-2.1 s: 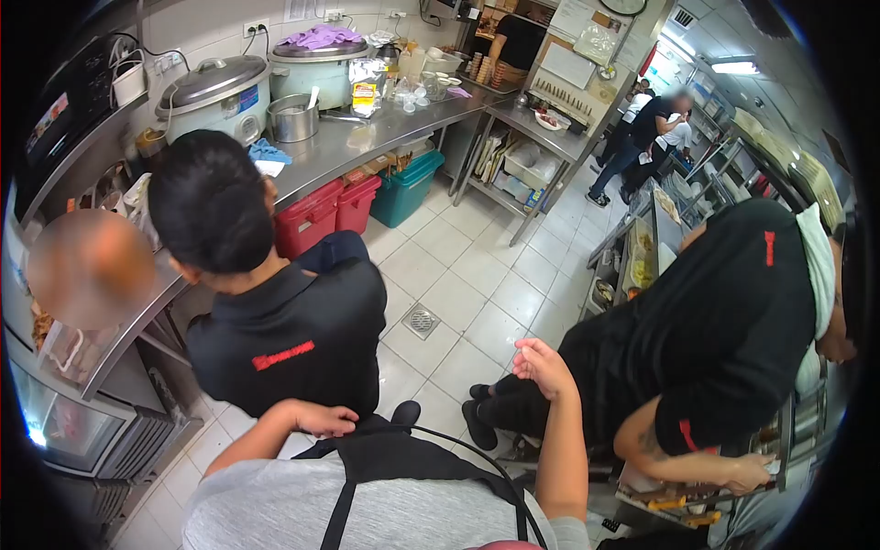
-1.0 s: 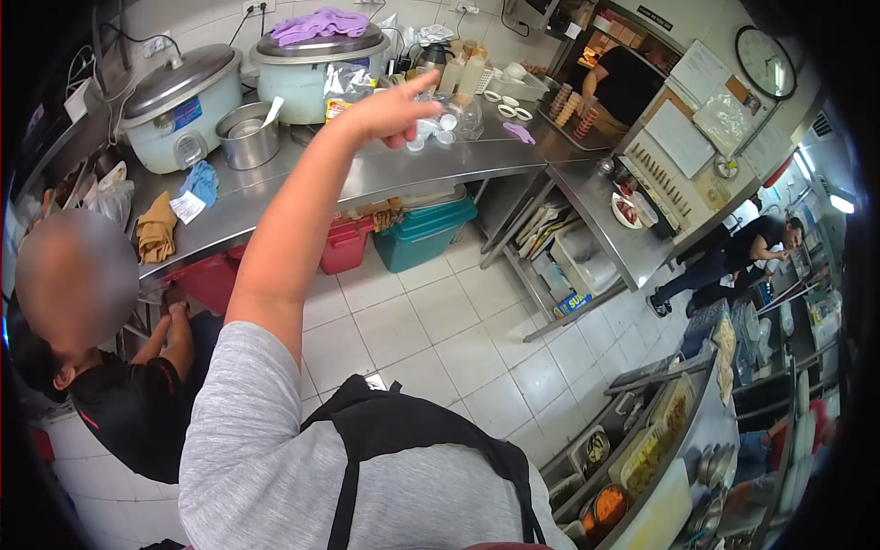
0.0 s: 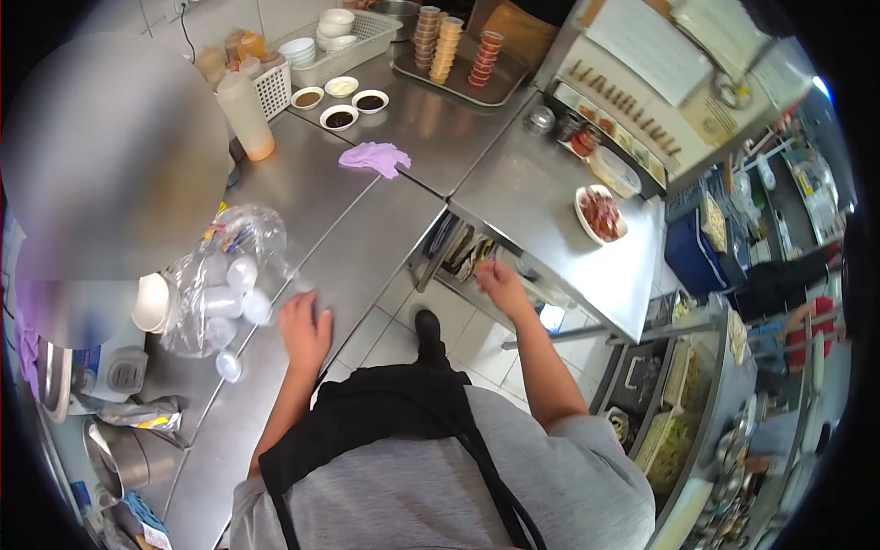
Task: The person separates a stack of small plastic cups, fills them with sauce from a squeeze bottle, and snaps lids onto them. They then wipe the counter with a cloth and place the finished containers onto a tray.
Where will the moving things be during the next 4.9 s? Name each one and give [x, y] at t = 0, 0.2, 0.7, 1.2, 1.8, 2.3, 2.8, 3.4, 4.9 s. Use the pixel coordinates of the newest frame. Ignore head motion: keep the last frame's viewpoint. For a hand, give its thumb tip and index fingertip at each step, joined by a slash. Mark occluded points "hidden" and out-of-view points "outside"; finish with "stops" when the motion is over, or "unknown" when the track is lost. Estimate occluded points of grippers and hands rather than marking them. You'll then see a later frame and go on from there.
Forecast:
small purple cloth: [374, 158] [374, 158] [358, 167] [355, 187] [346, 181] stops
left hand: [326, 316]/[313, 294] [317, 291]/[300, 275] [313, 283]/[295, 273] [275, 310]/[271, 310] [266, 303]/[258, 304] [268, 266]/[243, 273] [254, 277]/[230, 287] [262, 270]/[242, 276] [258, 298]/[238, 302]
right hand: [475, 274]/[476, 268] [423, 175]/[425, 164] [375, 168]/[371, 162] [363, 192]/[358, 185] [244, 252]/[246, 252] [263, 224]/[268, 229] [263, 207]/[261, 208] [264, 247]/[264, 241] [201, 52]/[208, 41]

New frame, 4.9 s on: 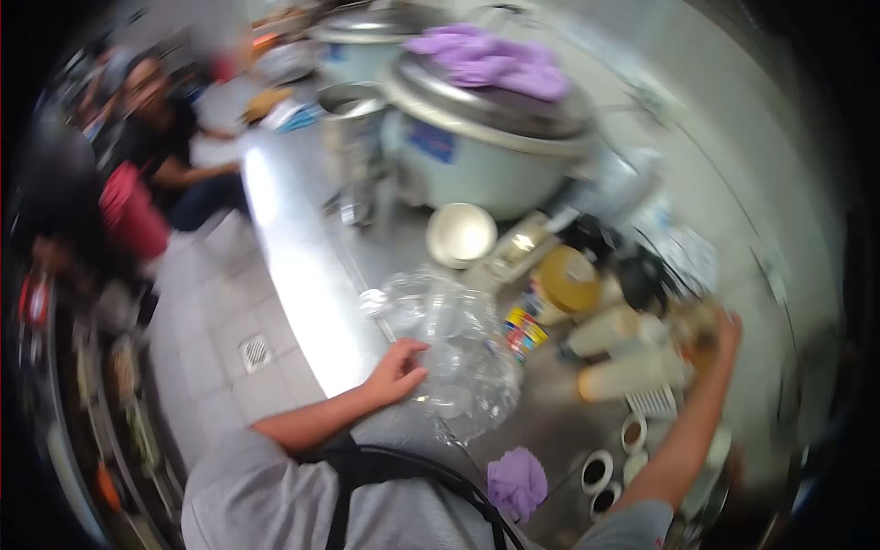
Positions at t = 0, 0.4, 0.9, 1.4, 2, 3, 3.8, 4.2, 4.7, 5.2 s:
yellowish squeeze bottle of dark sauce: hidden [689, 330] [777, 356] [629, 431] [601, 427] stops
small clear plastic sauce cup: hidden hidden hidden hidden hidden [440, 421] [454, 458] [449, 457] [445, 461] [450, 465]
left hand: [421, 372]/[424, 349] [417, 373]/[418, 347] [416, 364]/[407, 328] [418, 320]/[423, 293] [392, 352]/[382, 320] [438, 407]/[443, 413] [446, 445]/[441, 454] [445, 437]/[439, 449] [445, 437]/[439, 452] [444, 456]/[441, 465]
right hand: [717, 307]/[727, 310] [705, 307]/[719, 307] [804, 358]/[821, 365] [665, 431]/[697, 418] [582, 489]/[627, 469] [500, 456]/[523, 434] [446, 473]/[469, 449] [439, 475]/[463, 451] [440, 477]/[459, 455] [438, 483]/[460, 461]

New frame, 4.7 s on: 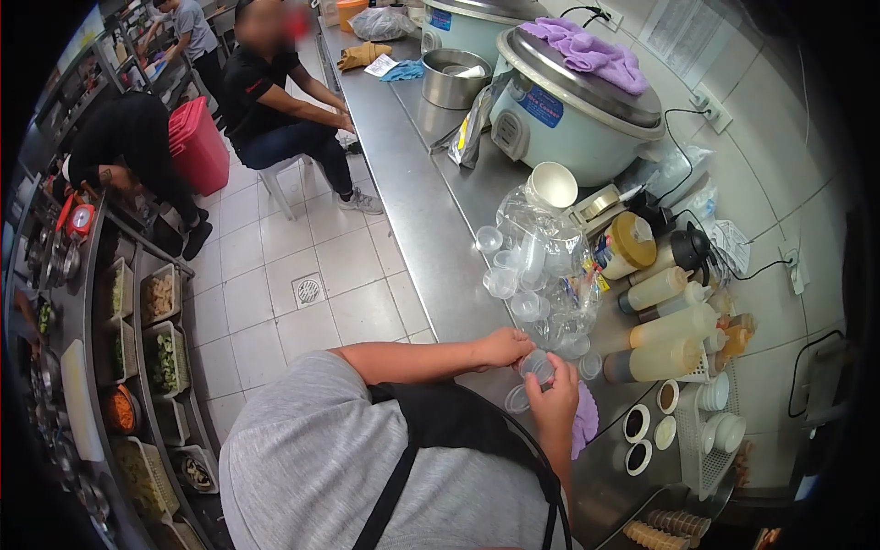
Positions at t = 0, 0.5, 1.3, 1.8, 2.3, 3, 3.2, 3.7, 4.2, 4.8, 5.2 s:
yellowish squeeze bottle of dark sauce: [652, 362] [652, 362] [652, 362] [656, 349] [598, 345] [624, 358] [626, 360] [651, 357] stops
small clear plastic sauce cup: [535, 366] [537, 372] [513, 351] [527, 330] [532, 313] [539, 317] [544, 318] [565, 339] [553, 382] [542, 375] [518, 369]
left hand: [535, 345]/[527, 359] [531, 365]/[526, 374] [509, 369]/[509, 355] [517, 353]/[528, 312] [525, 331]/[534, 288] [534, 333]/[542, 289] [538, 334]/[546, 288] [555, 356]/[573, 304] [537, 388]/[573, 343] [544, 374]/[556, 348] [536, 344]/[517, 360]
right hand: [531, 378]/[551, 357] [526, 387]/[548, 366] [643, 374]/[690, 386] [659, 352]/[679, 339] [590, 361]/[613, 319] [607, 364]/[613, 323] [608, 365]/[618, 327] [638, 353]/[675, 353] [589, 359]/[569, 357] [551, 369]/[549, 365] [534, 359]/[526, 361]

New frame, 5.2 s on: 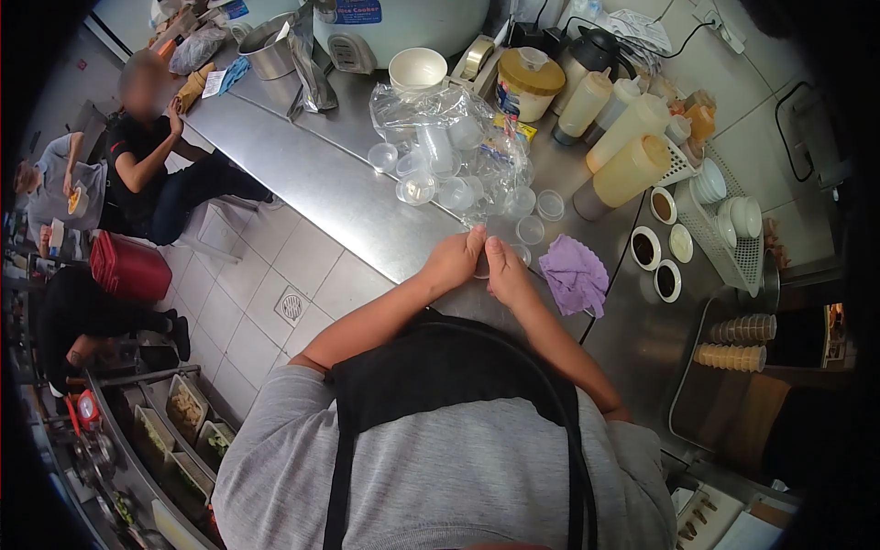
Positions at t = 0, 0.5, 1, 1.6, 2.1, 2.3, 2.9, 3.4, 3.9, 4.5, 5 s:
yellowish squeeze bottle of dark sauce: [623, 176] [623, 176] [610, 170] [611, 204] [628, 198] [634, 199] [629, 182] stops
small clear plastic sauce cup: [517, 254] [521, 244] [526, 234] [515, 215] [513, 208] [523, 194] [529, 191] [513, 221] [512, 238] [524, 244] [521, 240]
left hand: [481, 226]/[477, 251] [493, 238]/[480, 242] [529, 273]/[529, 248] [496, 184]/[520, 202] [504, 178]/[534, 201] [513, 169]/[544, 191] [519, 165]/[550, 190] [499, 195]/[534, 225] [503, 212]/[529, 243] [507, 217]/[530, 252] [496, 208]/[521, 249]
right hand: [490, 242]/[487, 247] [598, 201]/[642, 193] [598, 175]/[641, 152] [602, 219]/[583, 175] [609, 207]/[590, 173] [615, 210]/[609, 168] [623, 202]/[664, 199] [570, 208]/[535, 201] [529, 220]/[517, 220] [530, 226]/[521, 232] [525, 232]/[522, 234]

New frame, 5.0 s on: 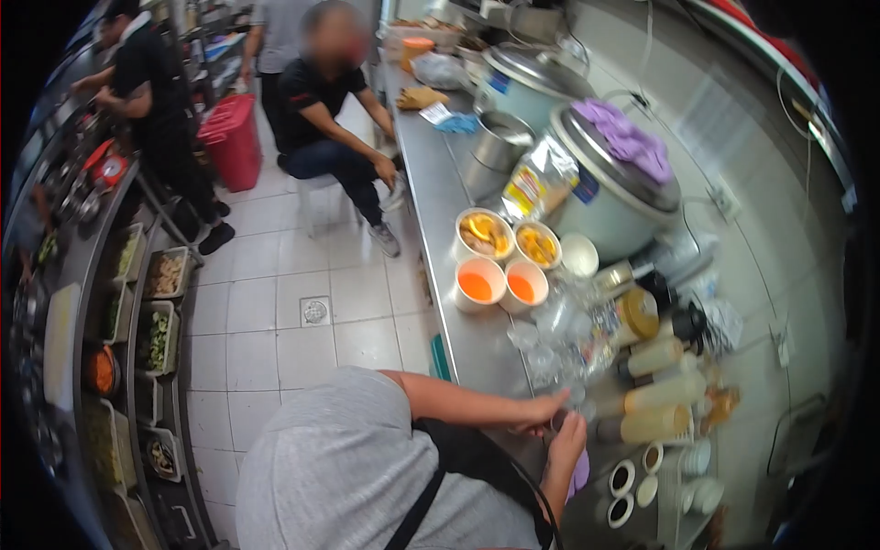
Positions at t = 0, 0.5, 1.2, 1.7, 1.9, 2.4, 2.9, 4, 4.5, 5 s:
yellowish squeeze bottle of dark sauce: [649, 425] [649, 425] [649, 425] [649, 425] [649, 425] [649, 425] [649, 425] [645, 404] [653, 416] [653, 417]
small clear plastic sauce cup: [561, 418] [569, 414] [540, 422] [520, 423] stops
small clear plastic sauce cup: [578, 395] [578, 395] [578, 395] [577, 391] [587, 398] [591, 398] [594, 409] [585, 374] [591, 388] [592, 385]
left hand: [567, 388]/[558, 424] [585, 397]/[567, 408] [565, 385]/[542, 393] [550, 399]/[539, 395] [568, 396]/[564, 393] [579, 387]/[572, 390] [587, 403]/[591, 396] [582, 394]/[591, 359] [588, 403]/[602, 371] [590, 403]/[603, 371]
right hand: [572, 414]/[565, 415] [581, 413]/[562, 413] [556, 414]/[554, 419] [569, 396]/[591, 385] [579, 400]/[601, 389] [585, 410]/[609, 394] [583, 415]/[600, 404] [631, 416]/[662, 389] [643, 421]/[650, 392] [643, 422]/[651, 393]

